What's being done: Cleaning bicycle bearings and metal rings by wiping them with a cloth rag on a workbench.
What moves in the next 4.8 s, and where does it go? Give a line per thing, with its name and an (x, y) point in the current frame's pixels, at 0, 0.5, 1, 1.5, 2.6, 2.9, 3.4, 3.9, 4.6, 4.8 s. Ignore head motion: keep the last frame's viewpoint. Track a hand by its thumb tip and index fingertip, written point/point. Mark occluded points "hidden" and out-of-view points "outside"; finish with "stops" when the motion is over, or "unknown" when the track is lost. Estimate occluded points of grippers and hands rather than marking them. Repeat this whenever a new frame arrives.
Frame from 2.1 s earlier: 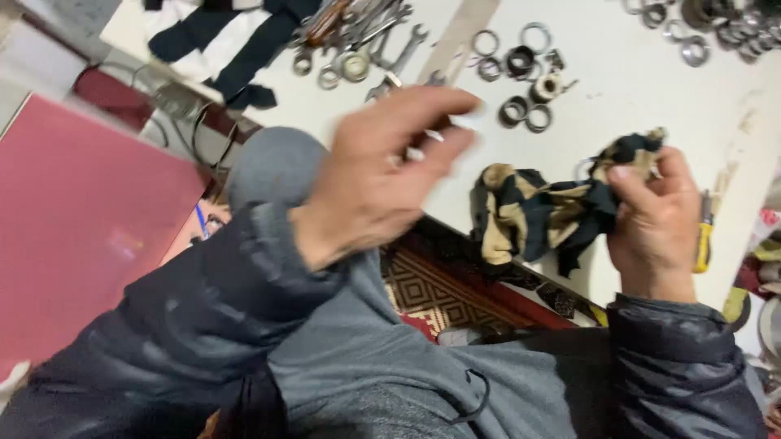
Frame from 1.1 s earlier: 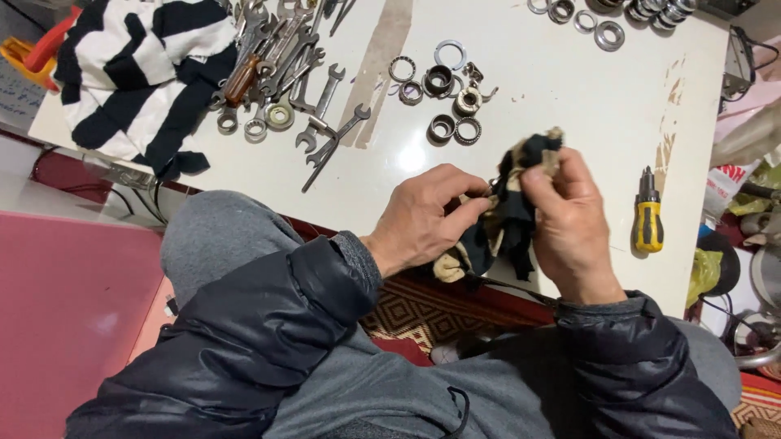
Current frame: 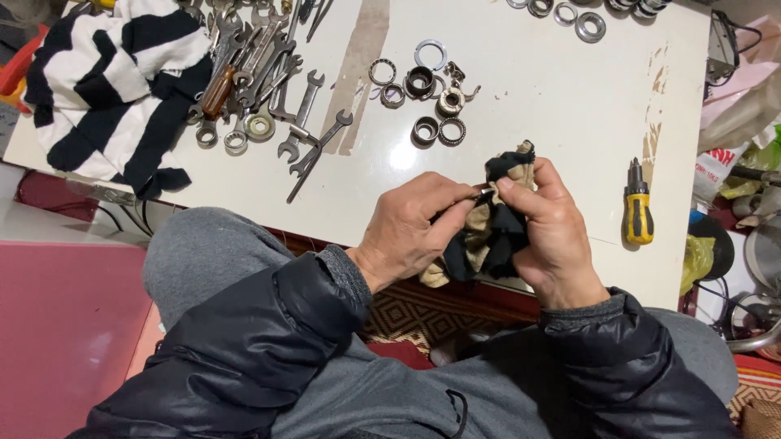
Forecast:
black and beige striped rag: (491, 222) (490, 225) (489, 224) (490, 225) (477, 234) (474, 231) (462, 234) (472, 232) (476, 232) (479, 235)
silver metal bearing ring: (483, 193) (482, 190) (475, 203) (467, 184) (472, 206) (465, 213) (448, 169) (464, 187) (468, 209) (473, 217)
left hand: (467, 199)/(477, 190) (467, 195)/(476, 187) (470, 206)/(479, 205) (454, 182)/(461, 184) (463, 197)/(469, 194) (457, 202)/(469, 201) (434, 163)/(447, 157) (459, 189)/(457, 171) (459, 202)/(467, 193) (459, 212)/(471, 208)
right hand: (505, 183)/(513, 167) (507, 183)/(510, 168) (493, 196)/(504, 184) (526, 164)/(523, 162) (502, 170)/(505, 168) (475, 193)/(482, 193) (494, 189)/(501, 201) (484, 190)/(489, 183) (476, 193)/(486, 194) (479, 189)/(490, 194)

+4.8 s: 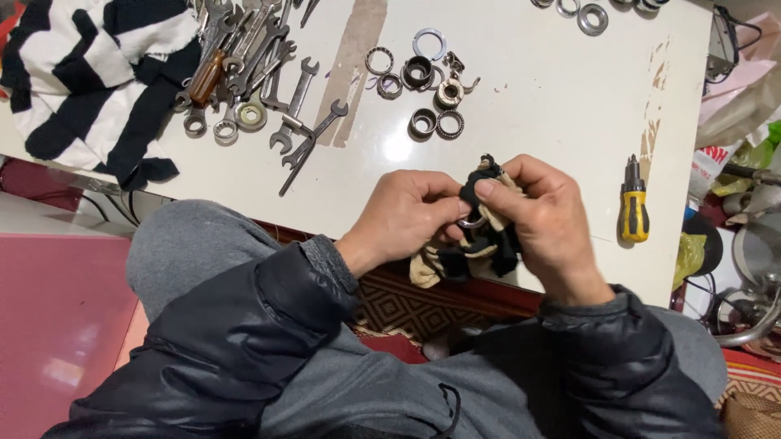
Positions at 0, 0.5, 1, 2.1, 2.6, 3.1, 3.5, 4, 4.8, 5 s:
black and beige striped rag: (476, 232) (471, 238) (471, 231) (466, 224) (469, 225) (477, 225) (463, 231) (460, 227) (461, 232) (464, 233)
silver metal bearing ring: (470, 213) (461, 218) (459, 191) (456, 193) (459, 193) (459, 195) (458, 192) (455, 198) (457, 202) (460, 210)
left hand: (456, 208)/(468, 204) (453, 207)/(467, 202) (450, 185)/(452, 189) (451, 193)/(452, 200) (450, 194)/(453, 197) (450, 192)/(456, 171) (446, 190)/(447, 170) (453, 198)/(452, 171) (449, 194)/(452, 192) (454, 202)/(462, 198)
right hand: (477, 185)/(487, 190) (478, 194)/(492, 201) (481, 192)/(491, 191) (478, 188)/(486, 185) (479, 189)/(486, 185) (518, 164)/(520, 162) (481, 184)/(490, 185) (469, 193)/(469, 172) (472, 196)/(480, 185) (475, 195)/(484, 185)

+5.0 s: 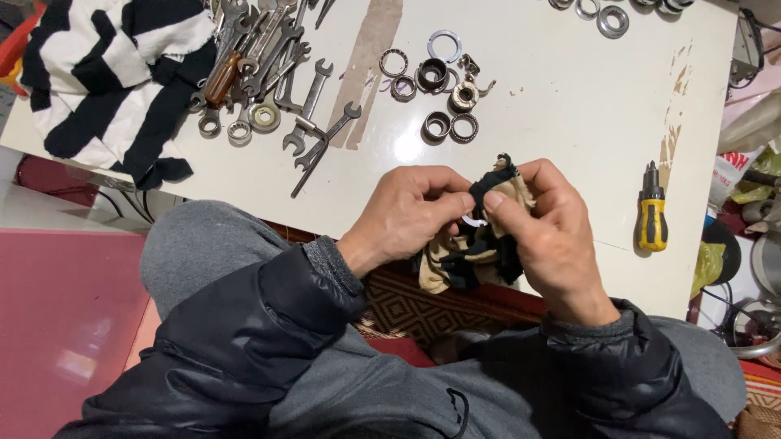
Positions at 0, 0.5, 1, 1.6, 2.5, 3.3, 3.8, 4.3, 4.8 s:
black and beige striped rag: (476, 234) (476, 231) (478, 228) (496, 212) (477, 230) (484, 232) (485, 235) (483, 230) (477, 236)
silver metal bearing ring: (472, 211) (471, 206) (463, 183) (459, 178) (478, 201) (482, 212) (480, 216) (472, 206) (475, 209)
left hand: (466, 203)/(474, 199) (466, 195)/(472, 192) (453, 174)/(458, 170) (454, 175)/(462, 162) (468, 200)/(473, 180) (475, 209)/(472, 201) (477, 206)/(474, 201) (466, 198)/(467, 190) (478, 208)/(474, 196)
right hand: (489, 197)/(498, 186) (487, 192)/(498, 183) (508, 171)/(513, 159) (568, 162)/(564, 175) (497, 197)/(497, 178) (485, 204)/(498, 190) (485, 203)/(507, 187) (497, 198)/(499, 182) (492, 202)/(492, 194)

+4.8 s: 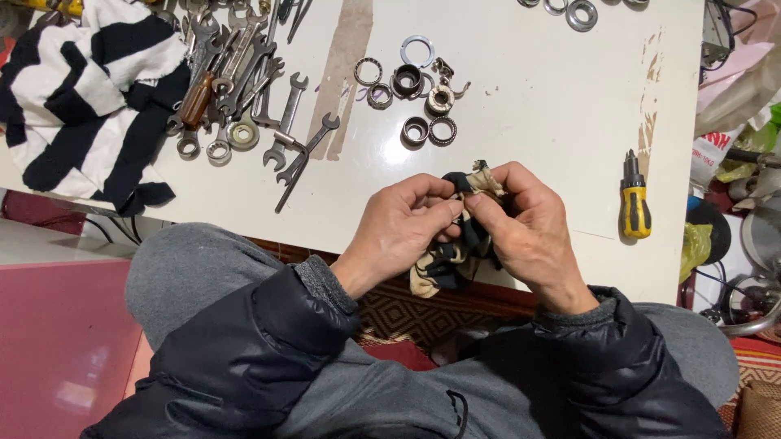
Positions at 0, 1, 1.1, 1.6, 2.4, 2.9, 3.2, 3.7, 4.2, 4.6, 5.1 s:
silver metal bearing ring: (456, 207) (457, 209) (459, 208) (451, 206) (450, 196) (447, 188) (450, 188) (454, 202) (458, 197) (454, 198) (456, 206)
left hand: (458, 206)/(455, 194) (451, 202)/(453, 200) (454, 202)/(455, 197) (449, 196)/(448, 193) (443, 184)/(444, 181) (440, 176)/(444, 174) (442, 178)/(444, 175) (450, 190)/(453, 185) (457, 206)/(454, 192) (450, 195)/(455, 179) (452, 215)/(446, 195)
right hand: (470, 199)/(470, 191) (466, 203)/(465, 191) (474, 195)/(475, 183) (465, 196)/(469, 183) (472, 193)/(476, 180) (461, 201)/(470, 190) (476, 192)/(483, 177) (473, 195)/(482, 184) (481, 184)/(489, 174) (481, 177)/(488, 170) (466, 195)/(471, 178)

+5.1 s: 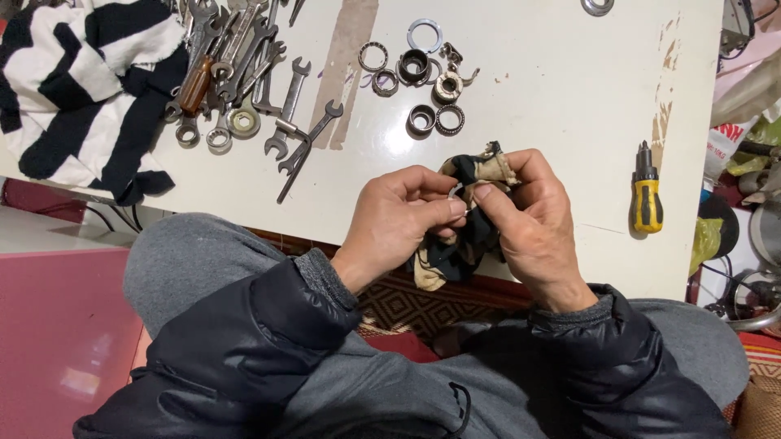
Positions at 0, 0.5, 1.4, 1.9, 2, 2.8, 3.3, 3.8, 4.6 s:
black and beige striped rag: (470, 222) (462, 224) (458, 230) (464, 225) (462, 226) (461, 223) (452, 227) (464, 220) (452, 223)
left hand: (457, 208)/(451, 187) (451, 193)/(450, 186) (454, 198)/(457, 191) (455, 212)/(455, 201) (455, 217)/(455, 207) (451, 198)/(455, 187) (447, 193)/(449, 181) (453, 200)/(448, 186) (445, 195)/(449, 175)
right hand: (473, 188)/(478, 171) (475, 189)/(481, 174) (467, 196)/(467, 186) (471, 195)/(475, 181) (470, 201)/(474, 186) (463, 196)/(475, 178) (461, 193)/(465, 185) (475, 182)/(484, 170) (467, 191)/(468, 175)

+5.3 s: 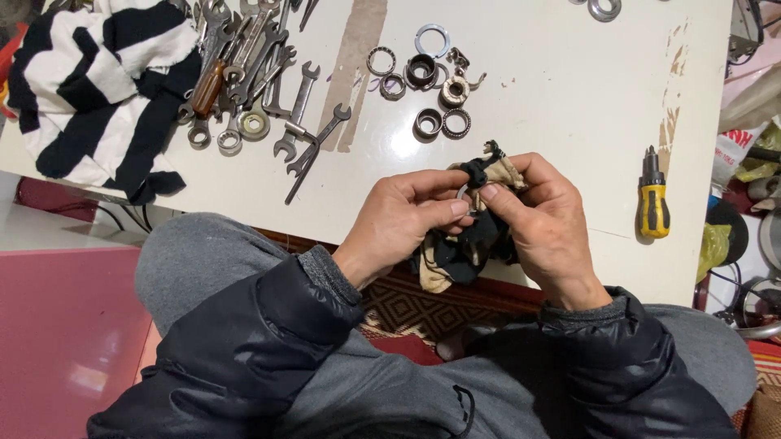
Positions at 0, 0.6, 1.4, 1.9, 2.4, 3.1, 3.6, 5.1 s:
silver metal bearing ring: (469, 199) (467, 197) (460, 191) (459, 190) (469, 188) (471, 194) (478, 187) (490, 32)
left hand: (462, 205)/(460, 177) (455, 184)/(460, 174) (459, 182)/(459, 164) (450, 176)/(458, 169) (466, 189)/(465, 174) (473, 196)/(467, 180) (477, 197)/(473, 176) (507, 56)/(496, 5)
right hand: (482, 189)/(485, 174) (483, 192)/(485, 186) (467, 192)/(465, 175) (469, 189)/(467, 186) (472, 189)/(473, 187) (470, 197)/(479, 194) (482, 188)/(483, 189) (543, 193)/(539, 203)

